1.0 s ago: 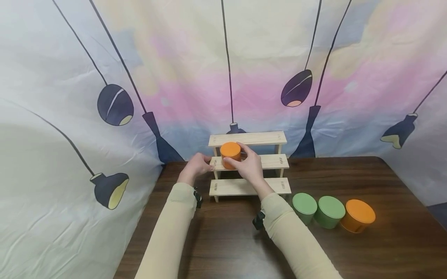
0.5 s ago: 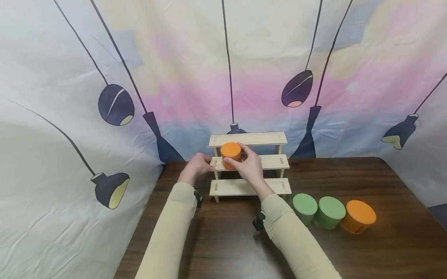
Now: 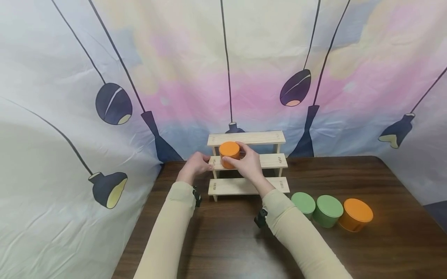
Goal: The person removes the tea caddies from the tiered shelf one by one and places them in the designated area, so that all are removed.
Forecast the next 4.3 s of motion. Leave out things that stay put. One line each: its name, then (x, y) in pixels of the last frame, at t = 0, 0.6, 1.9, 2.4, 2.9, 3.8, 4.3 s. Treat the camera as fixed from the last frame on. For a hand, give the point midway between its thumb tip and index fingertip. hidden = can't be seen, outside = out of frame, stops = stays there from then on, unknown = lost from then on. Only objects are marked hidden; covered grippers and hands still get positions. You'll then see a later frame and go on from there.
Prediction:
orange tea caddy: (230, 154) (235, 155) (305, 159) (342, 175) (365, 185) (385, 206) (386, 217)
right hand: (224, 149) (229, 150) (303, 154) (341, 169) (364, 179) (384, 201) (381, 209)

